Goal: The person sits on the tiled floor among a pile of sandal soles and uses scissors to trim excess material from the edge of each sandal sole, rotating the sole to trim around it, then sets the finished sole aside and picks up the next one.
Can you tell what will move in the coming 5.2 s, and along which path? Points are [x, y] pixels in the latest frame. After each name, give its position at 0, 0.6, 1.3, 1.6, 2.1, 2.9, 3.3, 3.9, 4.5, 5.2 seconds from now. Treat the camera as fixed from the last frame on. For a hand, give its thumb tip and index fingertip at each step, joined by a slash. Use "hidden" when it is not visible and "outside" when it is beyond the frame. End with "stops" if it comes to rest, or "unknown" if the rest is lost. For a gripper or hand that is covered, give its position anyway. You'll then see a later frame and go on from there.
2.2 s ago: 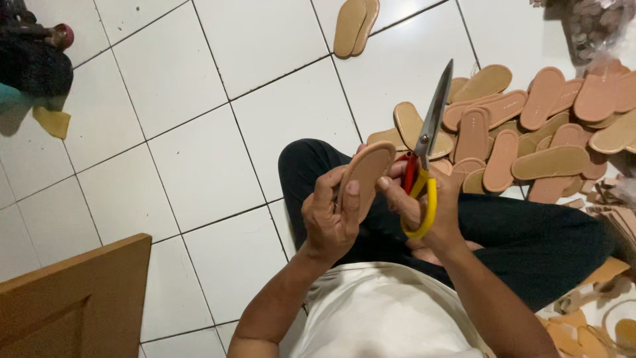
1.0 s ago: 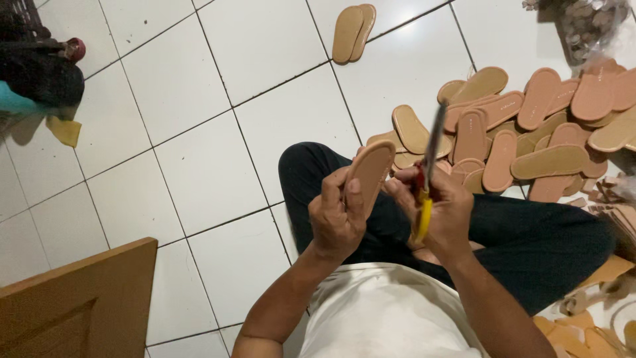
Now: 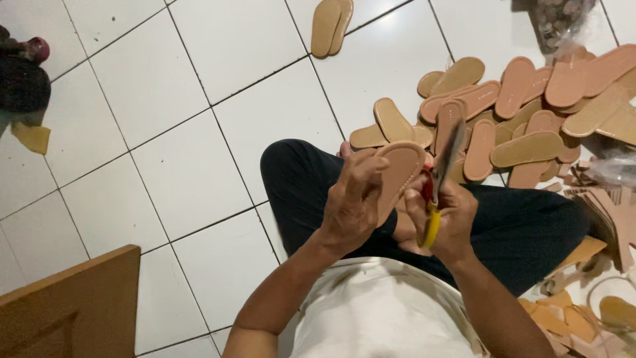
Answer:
scissors with red and yellow handles: [437, 181] [398, 169] [415, 197] [390, 213] [398, 210] [433, 166] [440, 153] [403, 173] [411, 204] [444, 150]
pink and tan sandal sole: [396, 179] [376, 157] [348, 160] [342, 155] [342, 157] [375, 162] [371, 144] [380, 197] [353, 181] [389, 149]
left hand: [381, 180]/[382, 161] [378, 173]/[370, 152] [350, 157]/[348, 158] [341, 155]/[340, 156] [337, 159]/[337, 160] [360, 159]/[358, 140] [359, 165]/[342, 137] [370, 208]/[368, 199] [351, 171]/[350, 173] [315, 145]/[325, 136]
right hand: [407, 191]/[411, 191] [394, 191]/[404, 178] [436, 211]/[392, 238] [434, 218]/[380, 258] [434, 218]/[388, 250] [406, 186]/[401, 187] [402, 180]/[401, 177] [394, 195]/[399, 192] [446, 205]/[409, 242] [401, 184]/[400, 179]

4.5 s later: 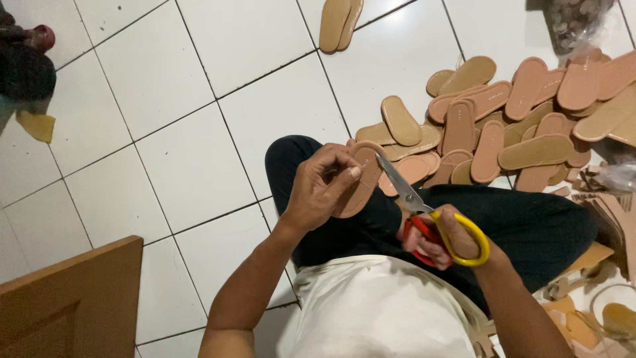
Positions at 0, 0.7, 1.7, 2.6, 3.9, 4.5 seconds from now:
scissors with red and yellow handles: [415, 204] [452, 151] [434, 151] [477, 138] [459, 212] [477, 163]
pink and tan sandal sole: [358, 180] [396, 148] [385, 186] [379, 163] [390, 185] [403, 182]
left hand: [357, 170]/[356, 171] [320, 142]/[331, 134] [353, 151]/[356, 142] [375, 186]/[384, 150] [371, 199]/[389, 176] [386, 175]/[385, 164]
right hand: [452, 206]/[412, 242] [407, 184]/[406, 179] [423, 174]/[424, 183] [423, 168]/[423, 170] [492, 222]/[448, 244] [432, 180]/[438, 178]

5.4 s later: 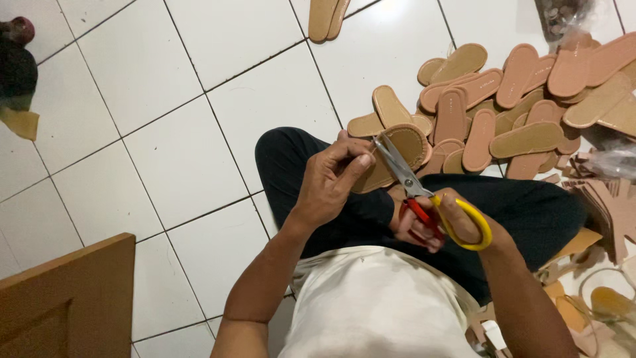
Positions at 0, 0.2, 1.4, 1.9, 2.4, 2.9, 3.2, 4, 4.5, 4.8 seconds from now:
scissors with red and yellow handles: [414, 189] [456, 149] [445, 140] [449, 146] [424, 158] [385, 157] [446, 164] [450, 198] [408, 179] [394, 165]
pink and tan sandal sole: [392, 159] [386, 153] [391, 153] [373, 141] [377, 144] [386, 147] [348, 91] [335, 19] stops
pink and tan sandal sole: [392, 107] [392, 107] [392, 107] [392, 107] [392, 107] [392, 107] [392, 107] [393, 114] [393, 88] [412, 92]
left hand: [366, 158]/[371, 158] [366, 157]/[371, 157] [368, 160]/[370, 150] [367, 157]/[363, 138] [371, 158]/[367, 142] [379, 163]/[374, 147] [344, 92]/[338, 82] [385, 121]/[384, 103] [372, 111]/[370, 106] [369, 121]/[365, 114]
right hand: [448, 199]/[415, 230] [441, 179]/[423, 180] [402, 165]/[405, 162] [416, 150]/[415, 153] [412, 156]/[417, 157] [394, 167]/[404, 159] [428, 173]/[432, 168] [436, 209]/[442, 208] [427, 187]/[385, 211] [420, 173]/[374, 197]

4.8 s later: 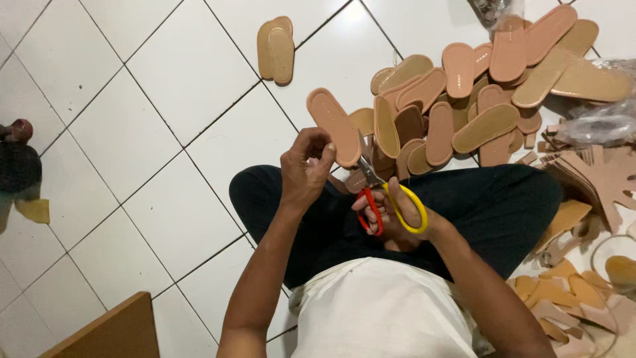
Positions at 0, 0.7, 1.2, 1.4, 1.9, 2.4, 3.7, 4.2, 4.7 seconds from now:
scissors with red and yellow handles: [372, 177] [375, 183] [370, 189] [393, 179] [468, 120] [413, 220] [408, 219] [414, 224] [421, 216]
pink and tan sandal sole: [334, 126] [318, 138] [317, 146] [316, 150] [364, 156] [345, 165] [348, 172] [348, 176] [350, 167]
pink and tan sandal sole: hidden hidden [364, 154] [364, 154] [380, 194] [353, 226] [327, 222] stops
left hand: [331, 144]/[327, 138] [315, 153]/[309, 143] [307, 159]/[305, 146] [308, 162]/[308, 146] [324, 166]/[345, 151] [318, 154]/[344, 156] [323, 155]/[348, 160] [327, 158]/[352, 164] [323, 154]/[349, 162]
right hand: [396, 180]/[360, 212] [393, 188]/[370, 218] [395, 195]/[365, 221] [398, 187]/[377, 203] [414, 146]/[416, 146] [460, 227]/[408, 257] [454, 224]/[404, 260] [458, 226]/[413, 265] [461, 227]/[421, 255]

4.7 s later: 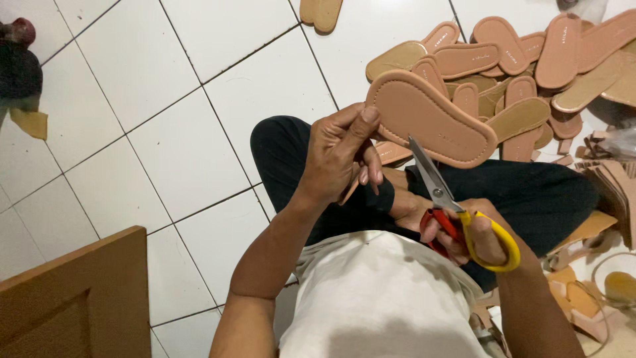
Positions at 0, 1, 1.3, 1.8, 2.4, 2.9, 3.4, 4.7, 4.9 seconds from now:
scissors with red and yellow handles: [443, 199] [438, 199] [433, 199] [505, 145] [526, 127] [513, 135] [495, 175] [482, 179] [487, 177]
pink and tan sandal sole: [431, 118] [432, 140] [427, 139] [428, 146] [442, 124] [439, 137] [414, 125] [336, 3] [336, 3]
pink and tan sandal sole: [349, 191] hidden hidden hidden [370, 179] hidden hidden [429, 140] [429, 140]
left hand: [369, 111]/[391, 126] [372, 124]/[398, 141] [371, 124]/[398, 137] [377, 130]/[400, 143] [378, 131]/[395, 125] [388, 129]/[392, 141] [384, 124]/[387, 116] [346, 51]/[341, 46] [402, 134]/[400, 121]
right hand: [487, 215]/[432, 237] [498, 204]/[432, 247] [482, 206]/[431, 246] [467, 173]/[463, 176] [482, 156]/[464, 156] [477, 163]/[461, 168] [518, 199]/[450, 200] [496, 187]/[454, 205] [481, 186]/[459, 200]

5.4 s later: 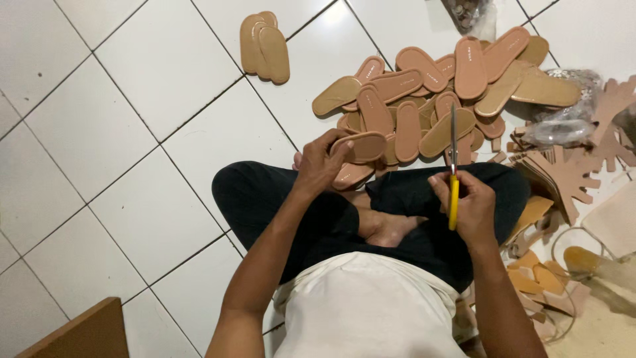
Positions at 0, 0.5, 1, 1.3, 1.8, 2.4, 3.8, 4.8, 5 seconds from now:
scissors with red and yellow handles: [454, 171] [441, 107] [448, 159] [412, 216] [404, 212] [398, 212] [446, 189] [398, 222] [412, 219]
pink and tan sandal sole: [359, 148] [373, 130] [377, 142] [375, 153] [385, 154] [387, 156] [372, 158] [372, 163] [367, 160]
pink and tan sandal sole: [353, 174] [363, 194] [350, 194] [348, 187] [351, 202] [349, 214] [327, 215] [321, 221] [322, 215]
left hand: [354, 143]/[353, 139] [333, 156]/[346, 126] [321, 138]/[344, 136] [321, 140]/[345, 144] [331, 149]/[351, 149] [335, 161]/[350, 151] [324, 154]/[352, 151] [321, 160]/[349, 161] [318, 157]/[346, 159]
right hand: [430, 179]/[435, 177] [389, 143]/[386, 136] [434, 190]/[423, 182] [467, 223]/[403, 255] [460, 211]/[419, 240] [452, 216]/[400, 255] [449, 214]/[417, 209] [452, 226]/[397, 265] [451, 226]/[408, 252]

